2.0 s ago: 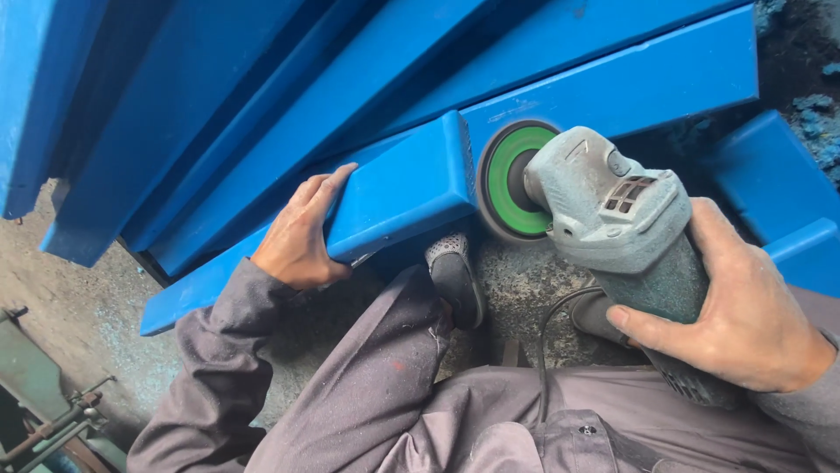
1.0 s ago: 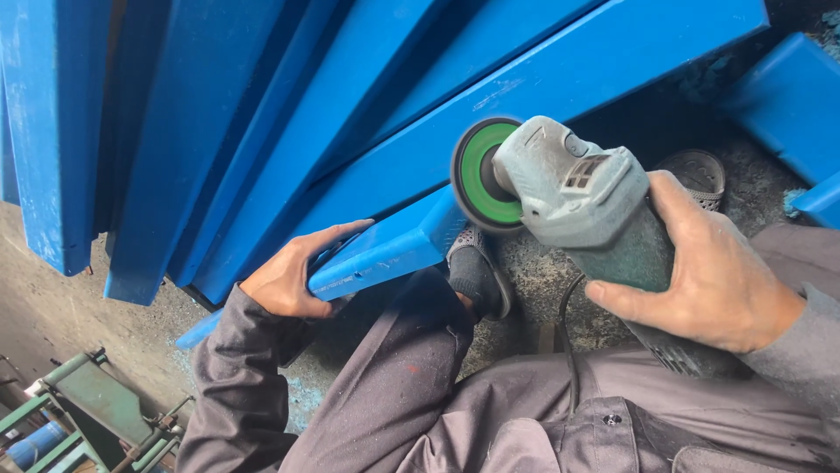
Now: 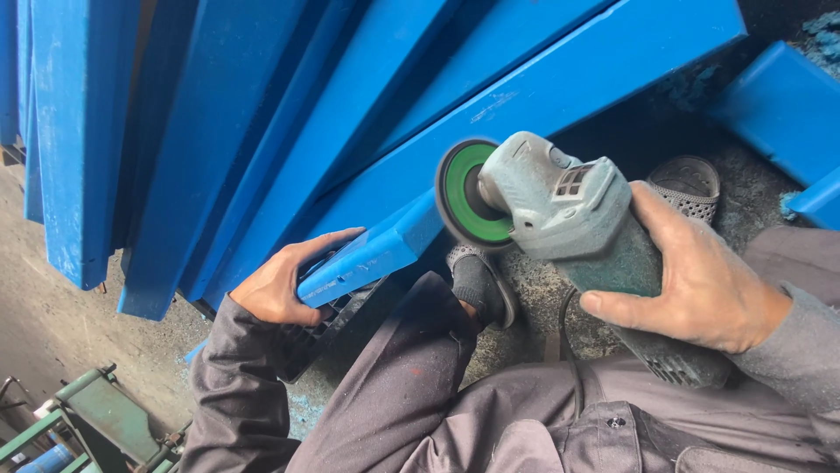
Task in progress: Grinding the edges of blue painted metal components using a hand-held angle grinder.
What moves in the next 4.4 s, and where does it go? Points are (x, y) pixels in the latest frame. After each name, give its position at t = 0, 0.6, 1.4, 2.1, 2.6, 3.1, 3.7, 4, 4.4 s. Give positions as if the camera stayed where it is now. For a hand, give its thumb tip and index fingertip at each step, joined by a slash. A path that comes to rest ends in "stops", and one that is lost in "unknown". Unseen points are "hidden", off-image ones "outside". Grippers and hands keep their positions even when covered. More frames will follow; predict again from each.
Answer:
angle grinder with green disc: (588, 236) (590, 236) (767, 183) (694, 194) (411, 193) outside (499, 165) outside hidden
long blue metal bar: (352, 265) (363, 275) (340, 218) (342, 217) (329, 218) (341, 198) (346, 207) (360, 204) (358, 171)
left hand: (319, 320)/(359, 232) (327, 327)/(369, 240) (370, 228)/(335, 203) (357, 222)/(342, 211) (356, 212)/(331, 202) (356, 210)/(331, 206) (356, 224)/(326, 206) (322, 269)/(301, 258) (307, 248)/(275, 242)
right hand: (589, 304)/(588, 197) (584, 280)/(586, 194) (741, 217)/(741, 144) (655, 244)/(689, 144) (437, 240)/(415, 156) (584, 65)/outside (500, 239)/(533, 120) outside outside

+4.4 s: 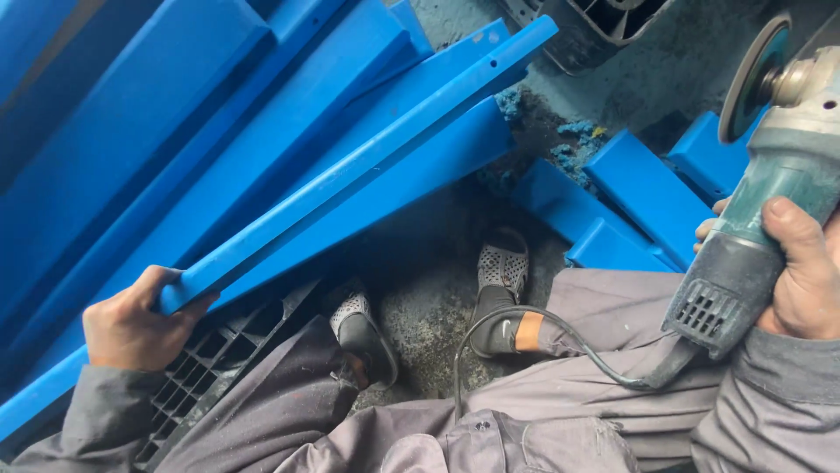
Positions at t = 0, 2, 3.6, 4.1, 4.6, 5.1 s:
angle grinder with green disc: (781, 191) (456, 169) (118, 398) (461, 355) (781, 314) outside
long blue metal bar: (289, 221) hidden (84, 471) (151, 359) (370, 196) (520, 155)
right hand: (770, 206)/(742, 201) (448, 195)/(474, 148) (142, 431)/(122, 375) unknown

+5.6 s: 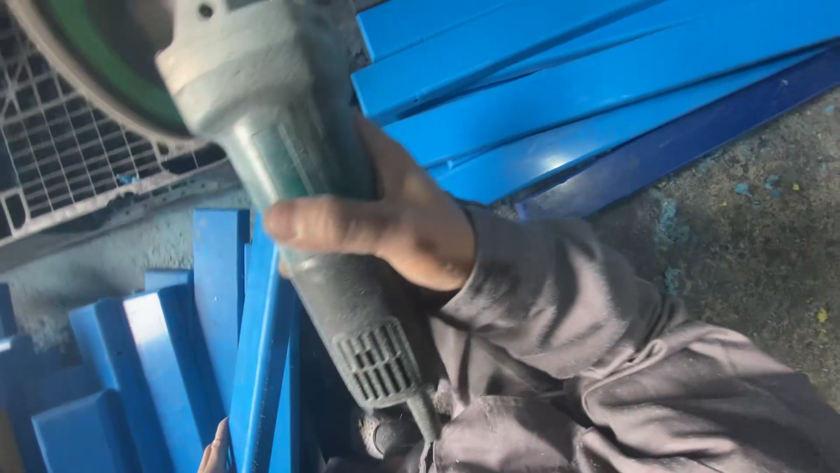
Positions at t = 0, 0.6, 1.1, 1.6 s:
angle grinder with green disc: (295, 164) (211, 243) (176, 203) (156, 169)
long blue metal bar: (262, 368) (467, 11) (572, 6) (572, 6)
left hand: (230, 413)/(241, 404) (349, 211)/(311, 165) (320, 391)/(320, 381) outside
right hand: (270, 234)/(260, 143) (238, 374)/(229, 228) (146, 268)/(168, 155) (119, 235)/(122, 165)

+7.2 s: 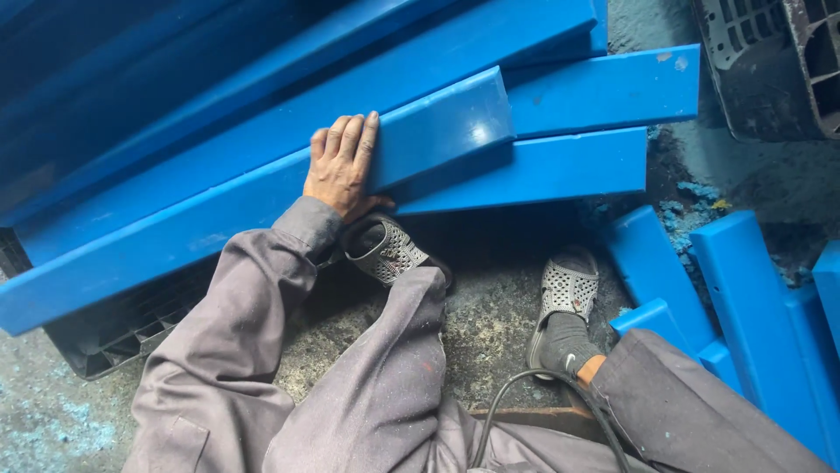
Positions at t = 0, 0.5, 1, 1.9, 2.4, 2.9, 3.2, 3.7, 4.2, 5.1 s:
angle grinder with green disc: hidden hidden (736, 222) (587, 228) (595, 237) (587, 236) (598, 237) (593, 243) (595, 244) (752, 238)
long blue metal bar: (269, 200) (260, 195) (348, 206) (380, 214) (383, 212) (389, 204) (382, 209) (394, 207) (394, 209) (276, 204)
left hand: (387, 212)/(373, 114) (400, 200)/(373, 102) (356, 243)/(373, 150) (338, 250)/(383, 184) (328, 248)/(383, 188) (321, 252)/(369, 197) (327, 249)/(372, 199) (330, 250)/(375, 201) (337, 249)/(379, 202) (283, 221)/(258, 198)

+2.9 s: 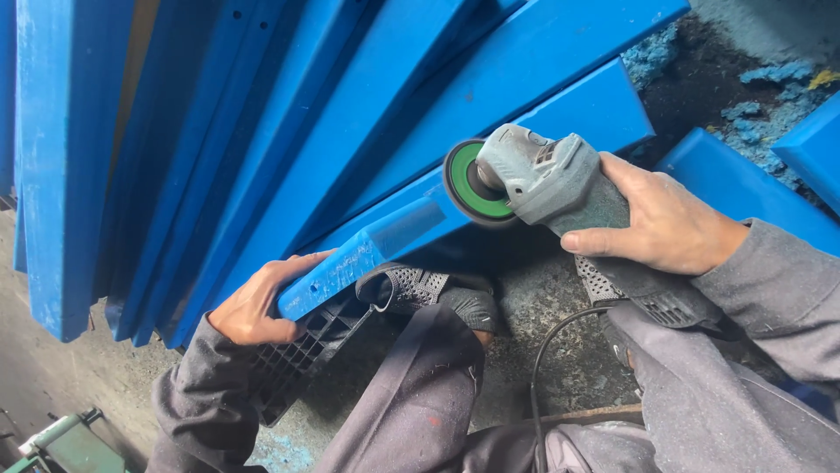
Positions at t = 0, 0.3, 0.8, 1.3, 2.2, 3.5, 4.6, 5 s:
angle grinder with green disc: (584, 210) (569, 226) (596, 217) (586, 225) (689, 242) (370, 220) outside outside
long blue metal bar: (354, 256) (353, 261) (362, 255) (369, 253) (308, 263) (316, 226) (326, 187) (359, 150)
left hand: (293, 335)/(339, 254) (303, 326)/(348, 251) (304, 327)/(347, 255) (317, 318)/(358, 248) (319, 274)/(294, 264) (330, 242)/(301, 232) (372, 149)/(322, 131) (319, 267)/(297, 266)
right hand: (567, 247)/(570, 158) (565, 285)/(556, 168) (586, 253)/(576, 173) (591, 275)/(577, 174) (635, 324)/(690, 185) (388, 266)/(390, 197) (730, 353)/outside (659, 89)/outside

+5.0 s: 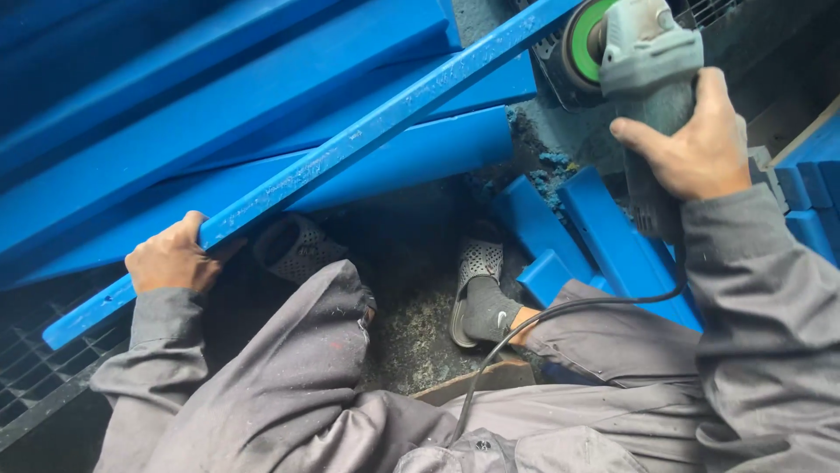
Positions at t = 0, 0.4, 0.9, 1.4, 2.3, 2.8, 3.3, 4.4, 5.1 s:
angle grinder with green disc: (650, 99) (561, 100) (367, 182) (669, 42) (636, 66) (393, 178) (286, 215) (220, 274) (564, 153)
long blue metal bar: (354, 142) (352, 160) (344, 157) (362, 156) (417, 99) (411, 105) (383, 118) (375, 158) (405, 134)
left hand: (243, 237)/(203, 231) (229, 253)/(201, 249) (215, 248)/(208, 240) (240, 242)/(203, 248) (234, 239)/(206, 221) (229, 243)/(198, 228) (230, 244)/(201, 226) (236, 245)/(214, 232) (233, 250)/(199, 233)
right hand: (622, 130)/(681, 91) (541, 135)/(592, 95) (385, 227)/(399, 156) (656, 65)/(712, 23) (613, 97)/(668, 66) (389, 221)/(417, 160) (305, 257)/(308, 188) (253, 318)/(243, 242) (547, 172)/(581, 146)

